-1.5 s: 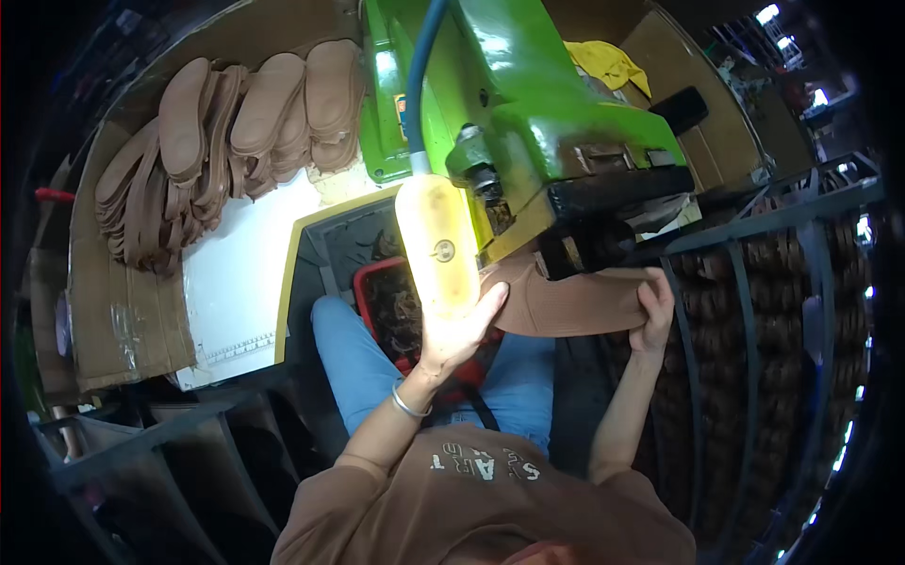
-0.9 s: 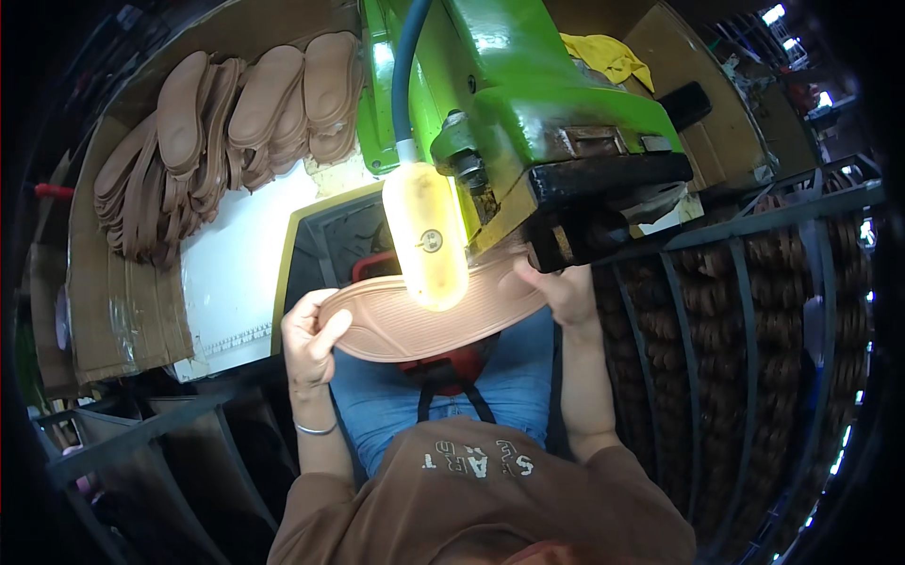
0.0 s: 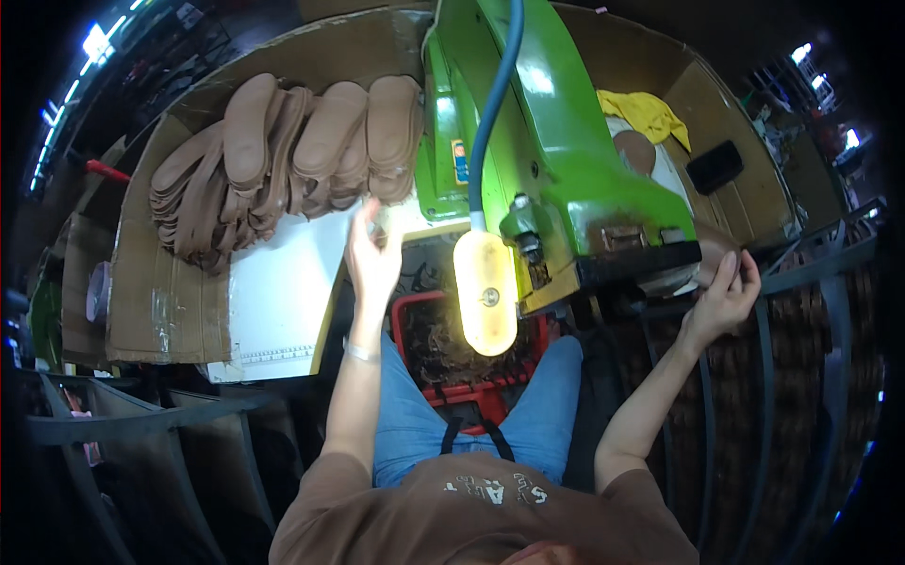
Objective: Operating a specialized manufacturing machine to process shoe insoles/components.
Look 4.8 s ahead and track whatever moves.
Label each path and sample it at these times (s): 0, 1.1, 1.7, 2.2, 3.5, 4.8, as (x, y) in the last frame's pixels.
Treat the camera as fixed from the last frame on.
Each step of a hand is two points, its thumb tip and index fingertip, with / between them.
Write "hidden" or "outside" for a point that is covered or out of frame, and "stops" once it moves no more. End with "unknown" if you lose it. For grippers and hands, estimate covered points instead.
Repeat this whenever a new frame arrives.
brown insole: (711, 249) hidden (640, 152) stops
brown insole: (392, 119) (532, 375) (578, 361) (475, 354) (576, 357) (470, 362)
left hand: (405, 225)/(381, 208) (542, 355)/(536, 341) (527, 341)/(523, 321) (417, 353)/(413, 330) (514, 351)/(505, 318) (401, 366)/(394, 350)
right hand: (720, 250)/(735, 246) (504, 428)/(509, 406) (637, 363)/(645, 349) (568, 319)/(576, 284) (642, 374)/(645, 360) (552, 322)/(554, 297)

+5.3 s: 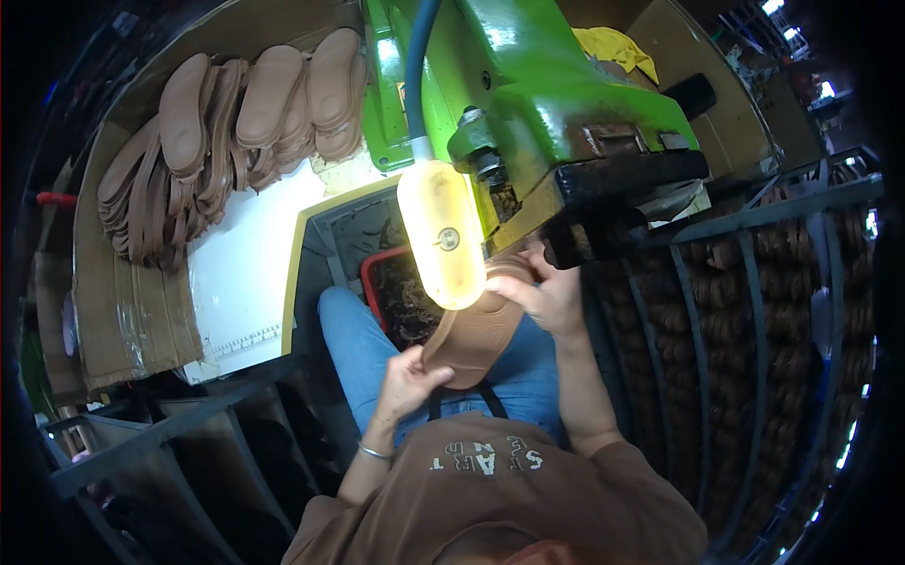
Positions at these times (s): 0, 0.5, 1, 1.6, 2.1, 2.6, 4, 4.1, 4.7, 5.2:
brown insole: (478, 328) (502, 302) (451, 339) (631, 129) (605, 82) stops
brown insole: (269, 95) (269, 95) (269, 95) (281, 89) (446, 320) (504, 329) (449, 335) (468, 336) (535, 324) (485, 309)
left hand: (450, 371)/(446, 353) (453, 295)/(448, 279) (417, 382)/(415, 369) (289, 120)/(266, 109) (375, 329)/(344, 275) (505, 283)/(502, 274) (397, 389)/(393, 367) (459, 353)/(458, 325) (486, 290)/(476, 267) (408, 322)/(397, 294)
right hand: (495, 277)/(503, 255) (611, 244)/(604, 244) (484, 277)/(493, 249) (605, 182)/(594, 168) (482, 327)/(476, 271) (488, 396)/(487, 369) (500, 275)/(501, 237) (500, 278)/(498, 242) (582, 371)/(583, 356) (568, 249)/(568, 229)

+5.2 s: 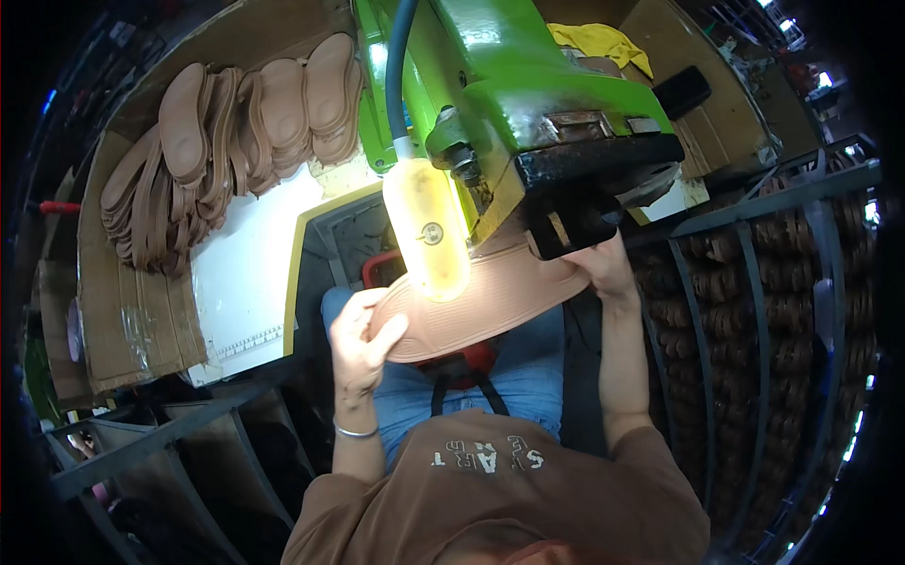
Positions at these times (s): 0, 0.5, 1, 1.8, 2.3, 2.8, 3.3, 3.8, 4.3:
brown insole: (478, 301) (469, 320) (640, 130) (600, 73) stops
brown insole: (330, 82) (330, 82) (330, 82) (329, 255) (513, 322) (537, 314) (493, 289) (458, 324) (521, 327)
left hand: (404, 318)/(393, 291) (459, 378)/(451, 352) (342, 126)/(319, 120) (315, 305)/(303, 290) (520, 297)/(518, 275) (500, 280)/(497, 262) (433, 303)/(430, 281) (441, 348)/(441, 315) (485, 292)/(479, 278)
right hand: (560, 240)/(561, 221) (465, 272)/(482, 224) (680, 209)/(675, 201) (497, 233)/(461, 243) (509, 374)/(507, 347) (573, 362)/(578, 332) (585, 251)/(596, 229) (485, 267)/(487, 236) (566, 384)/(567, 366)

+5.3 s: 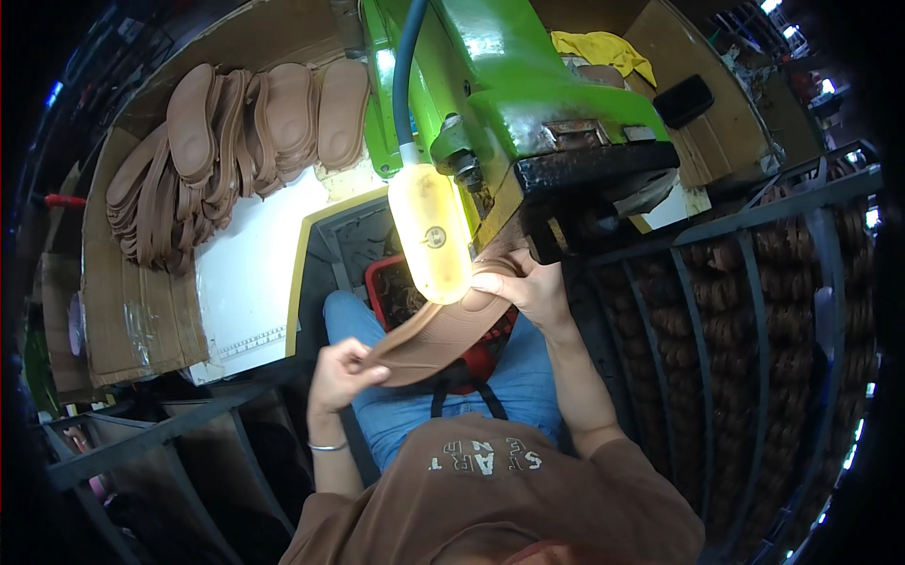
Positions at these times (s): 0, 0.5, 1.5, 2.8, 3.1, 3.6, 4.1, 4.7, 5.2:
brown insole: (444, 328) (594, 262) (571, 74) stops
brown insole: (342, 112) (342, 112) (304, 239) (554, 286) (464, 301) (466, 336) (529, 332) (550, 308) (520, 302)
left hand: (385, 371)/(372, 362) (390, 248)/(388, 227) (281, 280)/(258, 267) (486, 291)/(482, 278) (394, 305)/(396, 283) (468, 343)/(469, 321) (495, 295)/(491, 278) (513, 270)/(508, 276) (455, 308)/(444, 281)
right hand: (478, 280)/(487, 231) (654, 216)/(667, 204) (532, 164)/(551, 141) (627, 258)/(628, 236) (561, 261)/(560, 240) (489, 279)/(492, 251) (565, 388)/(563, 375) (577, 358)/(571, 331) (595, 297)/(598, 284)

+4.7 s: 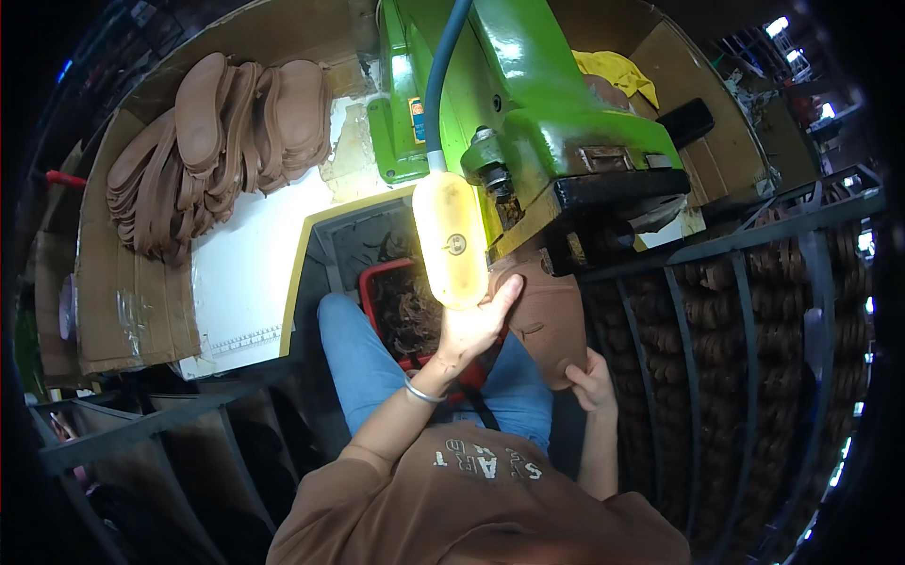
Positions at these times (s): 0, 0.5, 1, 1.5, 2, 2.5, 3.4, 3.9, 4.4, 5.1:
brown insole: (546, 319) (518, 312) (446, 324) (478, 332) (510, 328) (533, 299) (551, 102) (553, 79) hidden hidden
brown insole: (300, 105) (300, 105) (300, 105) (300, 105) (300, 105) (300, 105) (300, 105) (300, 105) (288, 124) (506, 344)
left hand: (512, 281)/(507, 286) (454, 315)/(444, 289) (380, 358)/(372, 343) (499, 300)/(486, 293) (480, 315)/(468, 282) (451, 295)/(439, 269) (557, 156)/(545, 151) (328, 148)/(295, 139) (304, 175)/(284, 161) (514, 326)/(510, 300)
right hand: (570, 370)/(564, 343) (591, 310)/(593, 298) (500, 280)/(507, 251) (513, 300)/(536, 275) (573, 348)/(579, 335) (611, 284)/(622, 270) (594, 261)/(597, 255) (558, 290)/(559, 290) (514, 303)/(513, 303) (513, 381)/(518, 351)

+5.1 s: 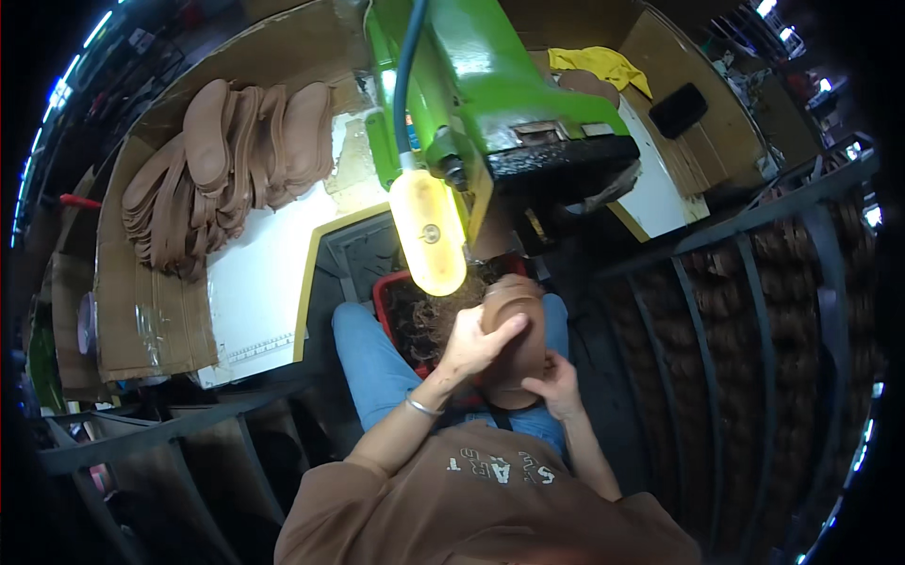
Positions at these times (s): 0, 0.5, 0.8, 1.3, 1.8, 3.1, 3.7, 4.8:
brown insole: (512, 342) (540, 325) (562, 286) (458, 313) (465, 336) (449, 321) (507, 321) (521, 308)
left hand: (518, 322)/(513, 298) (506, 289)/(503, 275) (510, 290)/(502, 278) (393, 323)/(384, 300) (462, 357)/(461, 327) (387, 342)/(379, 321) (509, 297)/(500, 274) (457, 347)/(448, 355)
right hand: (523, 379)/(529, 350) (589, 366)/(599, 341) (635, 256)/(633, 238) (551, 266)/(552, 243) (489, 284)/(496, 266) (513, 278)/(520, 239) (503, 359)/(517, 320) (539, 324)/(547, 302)

